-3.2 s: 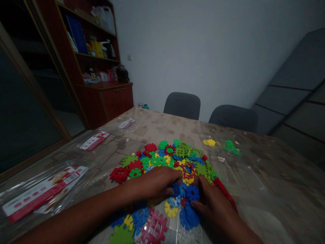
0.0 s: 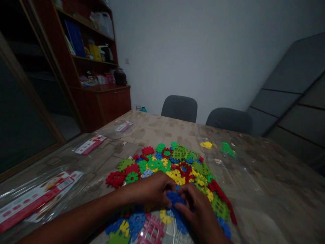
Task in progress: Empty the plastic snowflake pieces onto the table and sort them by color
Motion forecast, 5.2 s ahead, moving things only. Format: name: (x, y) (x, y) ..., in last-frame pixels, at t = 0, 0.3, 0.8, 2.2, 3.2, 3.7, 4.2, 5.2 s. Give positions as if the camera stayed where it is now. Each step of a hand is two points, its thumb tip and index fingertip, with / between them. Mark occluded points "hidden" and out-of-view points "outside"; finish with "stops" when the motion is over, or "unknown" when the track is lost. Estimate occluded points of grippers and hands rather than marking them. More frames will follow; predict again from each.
bunch of blue snowflake pieces: (175, 199) (173, 203) (182, 202) (174, 190) (204, 178) (269, 205) (249, 210) (252, 213)
left hand: (167, 210)/(171, 202) (160, 207)/(167, 202) (154, 194)/(160, 189) (166, 196)/(165, 186) (169, 183)/(169, 183) (168, 179)/(167, 179) (162, 178)/(162, 179) (160, 190)/(167, 182)
right hand: (178, 205)/(176, 198) (176, 210)/(174, 204) (184, 201)/(179, 201) (177, 196)/(180, 197) (208, 176)/(199, 167) (265, 198)/(263, 195) (248, 203)/(240, 203) (185, 202)/(182, 203)

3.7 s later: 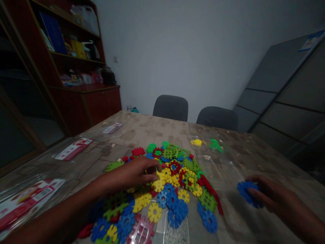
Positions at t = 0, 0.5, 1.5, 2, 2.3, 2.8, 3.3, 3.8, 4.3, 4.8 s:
bunch of blue snowflake pieces: (250, 193) (233, 200) (235, 202) stops
bunch of blue snowflake pieces: hidden hidden hidden hidden (171, 202) (179, 209) (183, 202) (184, 207) (186, 208) (187, 204)
left hand: (157, 178)/(157, 178) (151, 178)/(152, 179) (150, 190)/(157, 182) (152, 188)/(156, 184) (153, 186)/(154, 184) (152, 189)/(150, 190) (149, 189)/(150, 192) (151, 182)/(151, 184) (159, 224)/(170, 211) (154, 223)/(162, 211)
right hand: (246, 187)/(245, 185) (230, 193)/(224, 194) (175, 199)/(172, 201) (178, 210)/(171, 200) (177, 213)/(169, 195) (185, 220)/(176, 209) (189, 211)/(183, 206) (192, 215)/(181, 196) (197, 215)/(183, 205) (193, 209)/(187, 202)

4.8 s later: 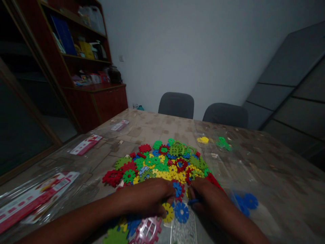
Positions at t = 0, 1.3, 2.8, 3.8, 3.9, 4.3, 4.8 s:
bunch of blue snowflake pieces: (194, 201) (180, 188) (180, 206) (254, 214) (263, 215) stops
left hand: (162, 218)/(169, 207) (161, 216)/(166, 204) (170, 201)/(167, 199) (149, 168)/(156, 162) (146, 172)/(153, 165) (150, 191)/(157, 172) (151, 186)/(158, 177)
right hand: (200, 206)/(194, 200) (182, 194)/(179, 185) (180, 216)/(175, 206) (214, 187)/(206, 189) (197, 188)/(187, 189) (163, 189)/(160, 176) (176, 179)/(177, 179)

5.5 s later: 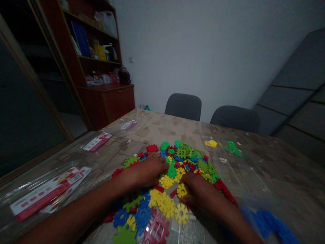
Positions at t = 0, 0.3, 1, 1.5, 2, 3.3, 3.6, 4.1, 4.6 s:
bunch of yellow snowflake pieces: (182, 191) (185, 199) (184, 206) (188, 192) (191, 196) (193, 192) (180, 185) (180, 178) (218, 137)
left hand: (156, 180)/(163, 176) (158, 176)/(161, 177) (160, 190)/(167, 192) (158, 209)/(170, 199) (156, 211)/(171, 196) (164, 218)/(173, 203) (171, 191)/(173, 181) (174, 184)/(173, 177) (172, 165)/(173, 164)
right hand: (186, 199)/(184, 191) (192, 203)/(193, 206) (193, 209)/(186, 208) (196, 204)/(187, 189) (197, 204)/(189, 191) (196, 195)/(197, 188) (185, 196)/(189, 189) (181, 182)/(179, 180) (214, 134)/(216, 134)

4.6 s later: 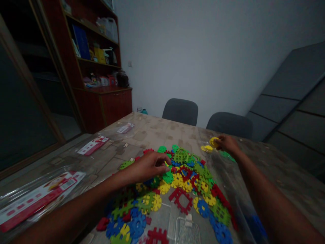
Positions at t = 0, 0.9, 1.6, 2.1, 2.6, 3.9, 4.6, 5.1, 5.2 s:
bunch of yellow snowflake pieces: (214, 142) (208, 149) stops
solid green square piece: (119, 243) (119, 243) (119, 243) outside hidden (168, 200) (169, 217) (169, 223) (169, 224)
green lattice square piece: hidden outside (185, 234) (180, 223) (181, 212) (186, 198) (171, 217) (171, 223) (171, 224)
red window square piece: (157, 237) (150, 223) hidden hidden hidden hidden hidden hidden hidden
left hand: (170, 169)/(170, 169) (165, 171)/(167, 172) (149, 185)/(157, 178) outside/(145, 222) unknown
right hand: (210, 139)/(212, 139) outside/(134, 240) (188, 215)/(185, 205) (186, 243)/(179, 213) (187, 229)/(182, 201) (199, 213)/(188, 187) (176, 238)/(168, 207) (171, 243)/(168, 209) outside/(169, 208)

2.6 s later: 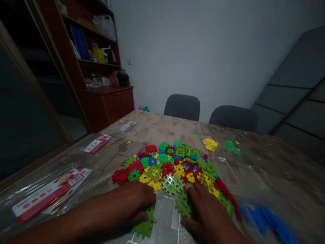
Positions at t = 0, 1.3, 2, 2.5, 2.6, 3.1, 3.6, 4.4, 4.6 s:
solid green square piece: hidden (170, 194) (172, 209) (172, 215) (173, 216) (192, 224) (226, 158) (220, 162) (220, 162)
green lattice square piece: (183, 205) (189, 192) (174, 209) (174, 215) (174, 216) (193, 225) (226, 158) (220, 162) (220, 162)
right hand: (190, 220)/(185, 194) (202, 205)/(191, 181) (180, 229)/(171, 200) (175, 233)/(172, 202) (175, 235)/(172, 201) (198, 226)/(187, 215) (227, 160)/(229, 162) (226, 170)/(216, 166) (235, 173)/(225, 173)

